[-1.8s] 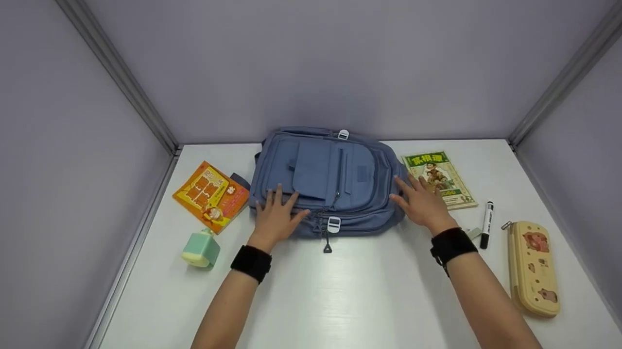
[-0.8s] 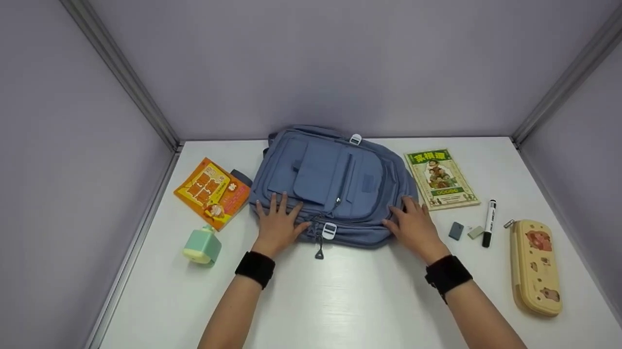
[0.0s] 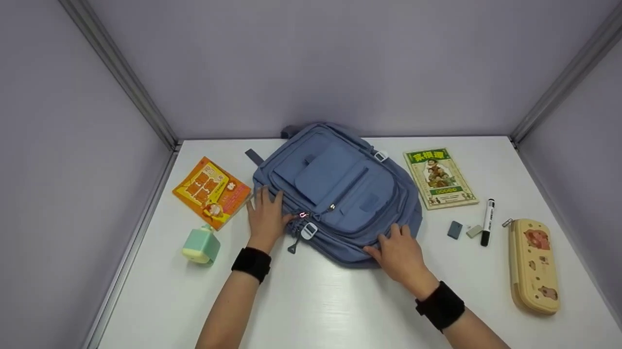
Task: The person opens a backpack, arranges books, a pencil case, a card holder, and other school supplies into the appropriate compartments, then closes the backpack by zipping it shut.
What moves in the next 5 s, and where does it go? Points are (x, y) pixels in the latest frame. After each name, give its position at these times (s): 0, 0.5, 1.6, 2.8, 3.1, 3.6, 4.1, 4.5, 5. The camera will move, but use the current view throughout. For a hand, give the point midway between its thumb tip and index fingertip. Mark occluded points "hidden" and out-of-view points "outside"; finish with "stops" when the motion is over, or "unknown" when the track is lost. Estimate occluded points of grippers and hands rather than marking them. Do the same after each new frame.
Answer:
left hand: (289, 202) (283, 199) (317, 217) (308, 201) (282, 200) (273, 208) (275, 202) (276, 210) (275, 235)
right hand: (375, 244) (354, 264) (374, 218) (369, 219) stops

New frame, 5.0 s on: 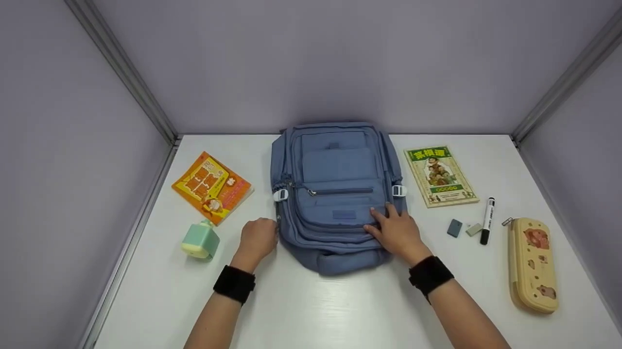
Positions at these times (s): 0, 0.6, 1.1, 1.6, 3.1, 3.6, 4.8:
left hand: (275, 231) (290, 258) (315, 263) (313, 250) (309, 234) stops
right hand: (369, 216) (368, 216) (368, 216) (355, 222) (312, 245) (320, 242) (380, 237)

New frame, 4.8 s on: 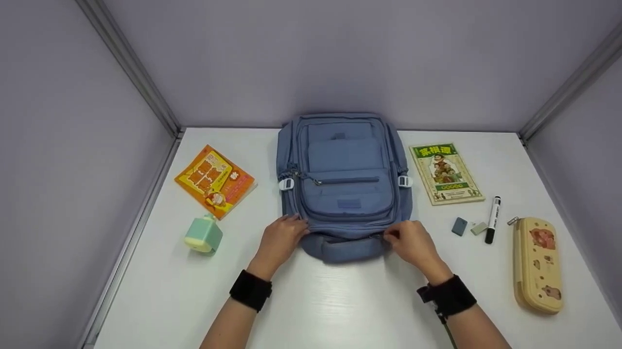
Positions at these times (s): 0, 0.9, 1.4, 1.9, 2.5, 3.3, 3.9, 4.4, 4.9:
left hand: (310, 227) (337, 226) (339, 226) (337, 229) (331, 238) (332, 238) (332, 227) (327, 213) (327, 200)
right hand: (384, 234) (393, 231) (409, 227) (422, 209) (420, 198) (419, 189) (359, 221) (365, 221) (369, 206)

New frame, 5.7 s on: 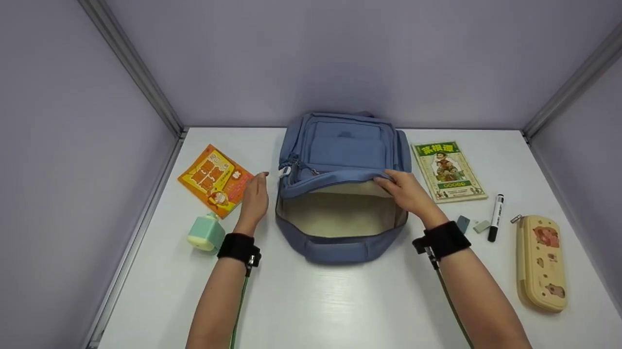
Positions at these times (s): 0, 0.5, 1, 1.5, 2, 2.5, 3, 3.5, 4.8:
orange book: (217, 181) (218, 181) (239, 181) (247, 189) (246, 189) (249, 187) (255, 178) (255, 153) (319, 160)
left hand: (269, 173) (253, 190) (259, 204) (251, 202) (251, 201) (250, 195) (240, 187) (241, 169) (284, 165)

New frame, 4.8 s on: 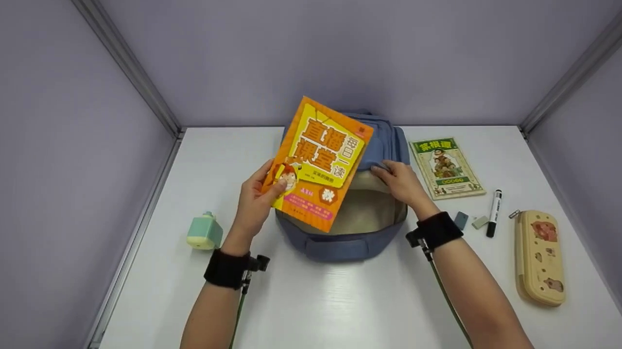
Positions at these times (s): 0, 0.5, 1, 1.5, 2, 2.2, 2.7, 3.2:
orange book: (318, 163) (322, 203) (322, 229) (329, 214) (331, 199) (334, 196) (333, 202) (335, 201)
left hand: (283, 168) (292, 193) (297, 211) (303, 204) (307, 195) (312, 195) (308, 214) (312, 211)
right hand: (379, 171) (379, 170) (379, 166) (380, 165) (380, 165) (379, 165) (380, 162) (382, 152)

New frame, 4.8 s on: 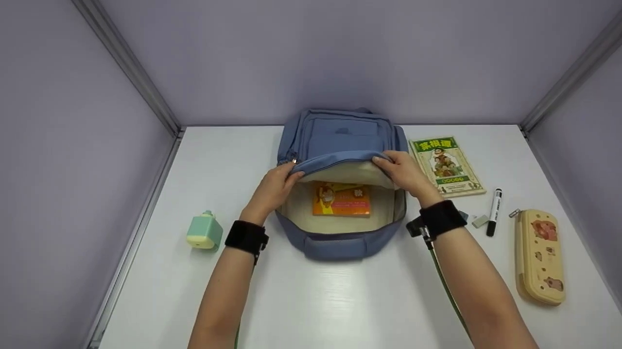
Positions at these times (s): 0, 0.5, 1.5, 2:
right hand: (379, 162) (375, 162) (413, 181) (407, 189)

